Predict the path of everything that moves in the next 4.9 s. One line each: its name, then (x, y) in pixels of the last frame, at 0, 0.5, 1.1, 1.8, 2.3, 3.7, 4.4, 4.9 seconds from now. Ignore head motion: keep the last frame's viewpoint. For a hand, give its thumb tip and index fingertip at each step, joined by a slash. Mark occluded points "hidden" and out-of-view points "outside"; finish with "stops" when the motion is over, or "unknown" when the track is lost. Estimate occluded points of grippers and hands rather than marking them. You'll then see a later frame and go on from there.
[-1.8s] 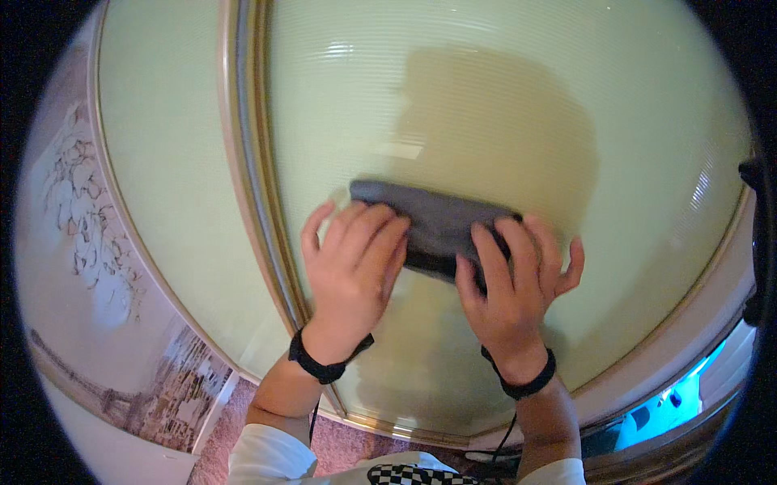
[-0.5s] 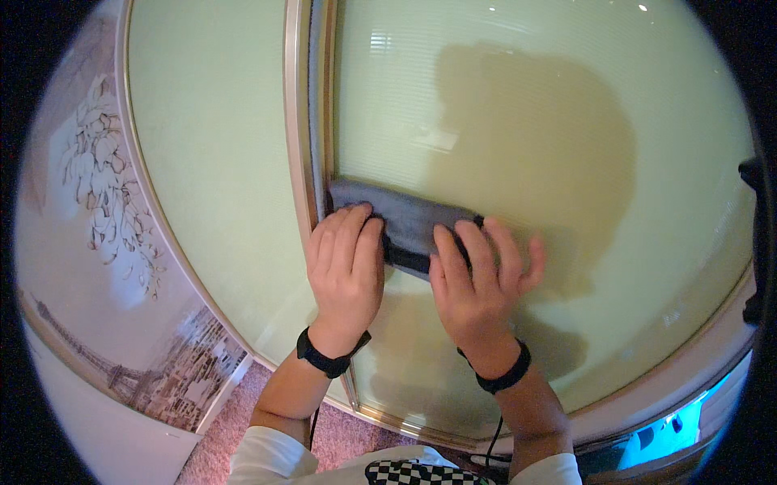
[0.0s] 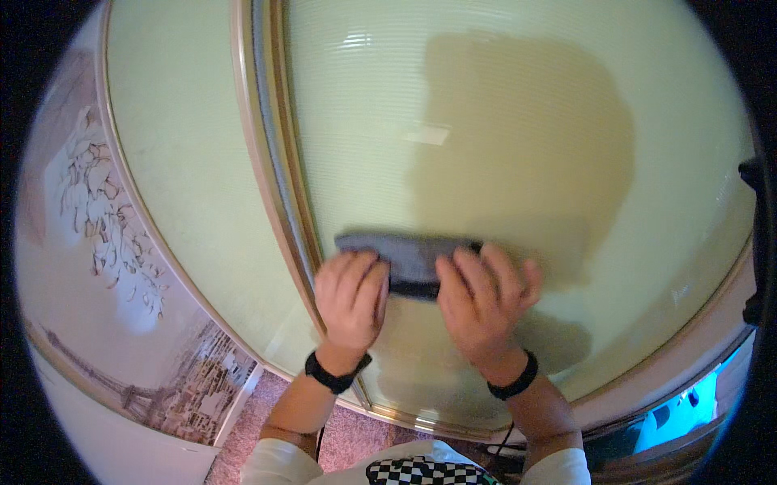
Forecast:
gray cleaning cloth pad: (409, 261) (453, 314) (503, 331) (587, 312) (584, 344) (618, 347) (605, 341) (566, 361)
left hand: (383, 277)/(382, 266) (431, 326)/(436, 318) (478, 346)/(490, 337) (562, 328)/(573, 319) (558, 356)/(570, 353) (595, 362)/(604, 357) (584, 354)/(585, 352) (540, 373)/(548, 369)
right hand: (449, 285)/(444, 267) (489, 342)/(486, 322) (530, 351)/(534, 340) (606, 337)/(613, 328) (607, 360)/(610, 356) (632, 361)/(635, 354) (619, 358)/(624, 353) (576, 377)/(584, 370)

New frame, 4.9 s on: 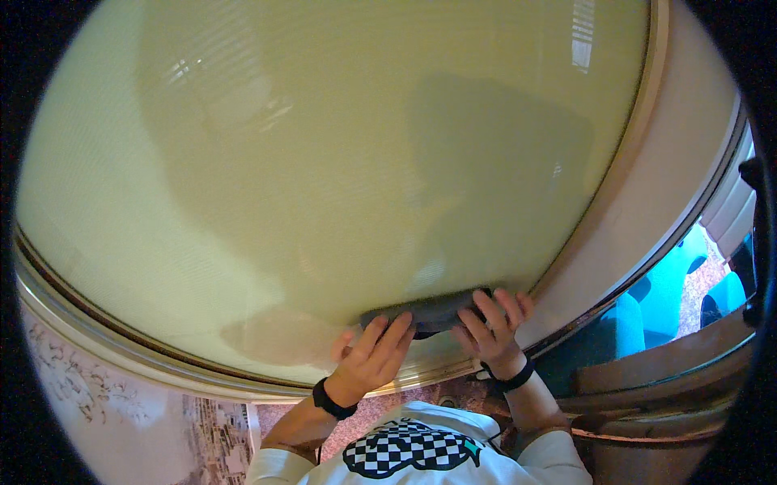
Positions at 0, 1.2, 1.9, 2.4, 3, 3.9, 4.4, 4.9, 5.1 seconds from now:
gray cleaning cloth pad: (429, 313) (375, 335) (316, 344) (274, 346) (212, 341) (264, 363) (258, 359) (221, 342) (277, 366)
left hand: (396, 340)/(404, 332) (351, 354)/(353, 352) (300, 361)/(299, 357) (261, 364)/(259, 359) (207, 354)/(199, 348) (260, 376)/(257, 371) (253, 371)/(248, 367) (216, 354)/(209, 352) (272, 376)/(268, 374)
right hand: (458, 323)/(462, 314) (408, 342)/(396, 340) (347, 355)/(336, 349) (308, 357)/(297, 355) (243, 353)/(232, 348) (285, 371)/(278, 369) (282, 369)/(271, 365) (250, 357)/(237, 350) (299, 374)/(287, 370)

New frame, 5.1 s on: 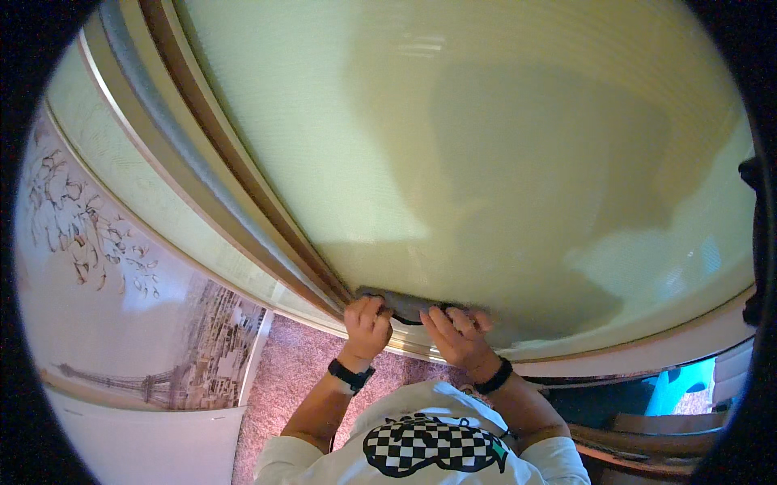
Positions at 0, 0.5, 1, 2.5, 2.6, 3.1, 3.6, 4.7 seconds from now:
gray cleaning cloth pad: (407, 307) (448, 279) (539, 275) (622, 310) (595, 325) (645, 314) (608, 330) (548, 337)
left hand: (384, 314)/(387, 312) (414, 285)/(422, 285) (503, 282)/(513, 288) (601, 325)/(614, 318) (570, 340)/(580, 335) (625, 330)/(641, 322) (586, 346)/(599, 338) (528, 348)/(535, 344)
right hand: (435, 326)/(426, 317) (484, 308)/(482, 296) (563, 301)/(579, 290) (631, 325)/(638, 324) (606, 338)/(611, 338) (651, 329)/(657, 326) (612, 343)/(620, 342) (555, 352)/(561, 348)

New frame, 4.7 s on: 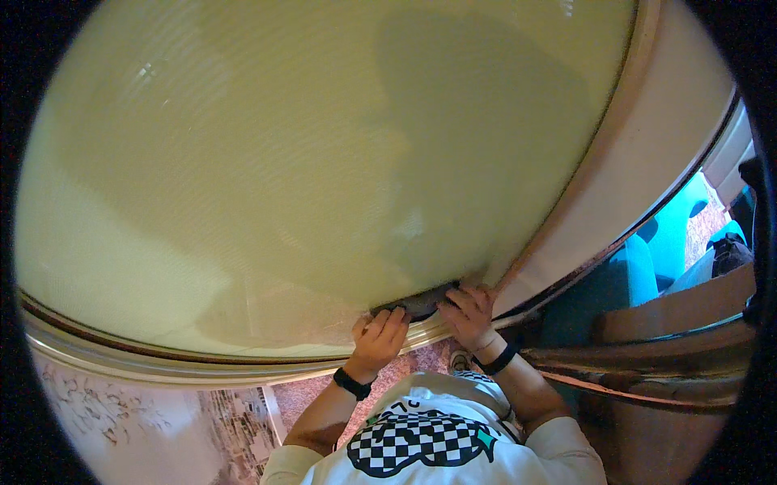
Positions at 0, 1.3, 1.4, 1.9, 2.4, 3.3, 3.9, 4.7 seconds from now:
gray cleaning cloth pad: (418, 303) (335, 327) (316, 326) (281, 328) (243, 335) (296, 347) (301, 348) (322, 344)
left hand: (401, 325)/(404, 317) (320, 339)/(320, 339) (301, 341)/(300, 340) (282, 343)/(268, 338) (244, 347)/(231, 341) (299, 360)/(287, 351) (303, 362)/(296, 356) (319, 357)/(314, 348)
right hand: (443, 310)/(441, 305) (371, 333)/(352, 327) (355, 335)/(337, 327) (316, 337)/(298, 330) (277, 343)/(257, 336) (316, 350)/(306, 349) (325, 354)/(311, 349) (347, 348)/(336, 347)

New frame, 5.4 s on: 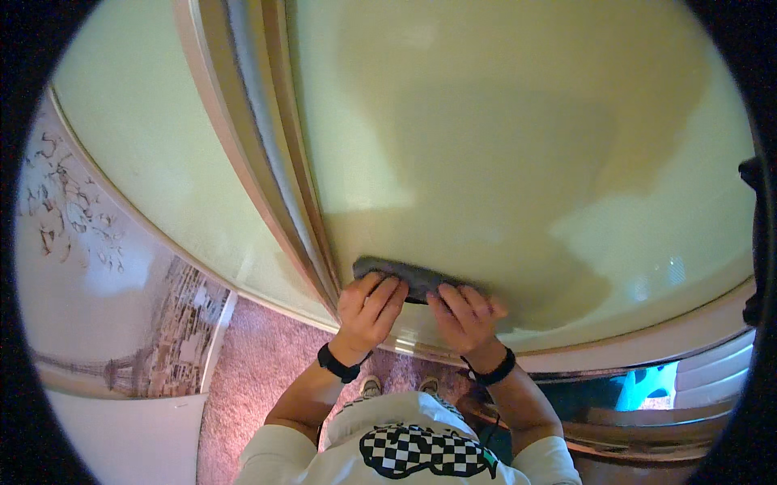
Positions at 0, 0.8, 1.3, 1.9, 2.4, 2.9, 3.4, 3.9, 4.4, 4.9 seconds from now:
gray cleaning cloth pad: (412, 279) (425, 131) (438, 211) (565, 234) (615, 276) (653, 279) (692, 267) (697, 276) (579, 328) (571, 330)
left hand: (396, 300)/(403, 285) (391, 152)/(410, 113) (417, 223)/(436, 211) (531, 251)/(564, 238) (587, 296)/(610, 283) (625, 303)/(649, 293) (672, 292)/(696, 277) (677, 304)/(701, 292) (549, 345)/(570, 338) (553, 347)/(570, 339)
right hand: (439, 314)/(432, 298) (478, 194)/(483, 154) (479, 263)/(481, 236) (584, 279)/(594, 256) (621, 304)/(630, 295) (655, 304)/(664, 299) (691, 294)/(700, 288) (696, 301)/(703, 295) (591, 342)/(594, 342) (573, 343)/(577, 341)

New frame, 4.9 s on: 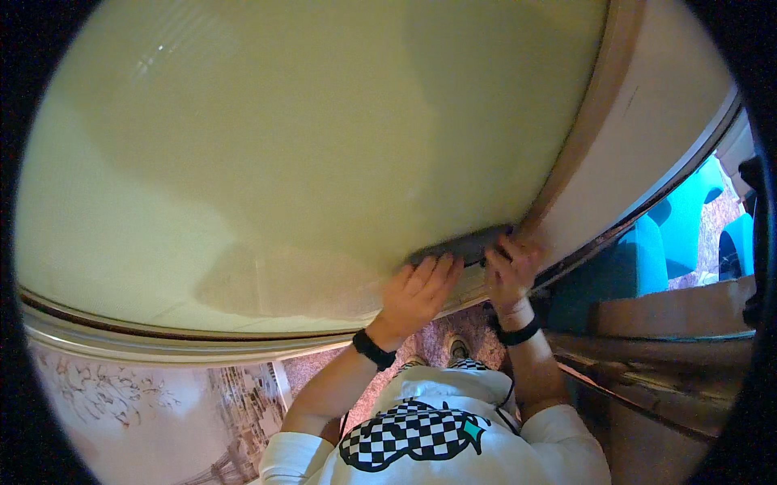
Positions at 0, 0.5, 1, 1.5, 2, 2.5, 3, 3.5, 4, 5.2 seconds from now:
gray cleaning cloth pad: (463, 246) (439, 239) (373, 283) (322, 302) (170, 293) (273, 319) (279, 320) (259, 314) (313, 315) (335, 318)
left hand: (442, 283)/(456, 263) (421, 273)/(434, 254) (356, 309)/(363, 295) (312, 321)/(313, 312) (170, 308)/(162, 303) (274, 332)/(267, 323) (279, 333)/(273, 327) (266, 328)/(256, 323) (315, 325)/(307, 321) (344, 322)/(330, 322)
right hand: (490, 253)/(487, 251) (477, 250)/(476, 251) (402, 292)/(396, 290) (352, 312)/(339, 306) (201, 302)/(184, 301) (294, 323)/(283, 323) (300, 326)/(293, 323) (282, 325)/(270, 320) (334, 323)/(325, 318) (344, 327)/(336, 321)

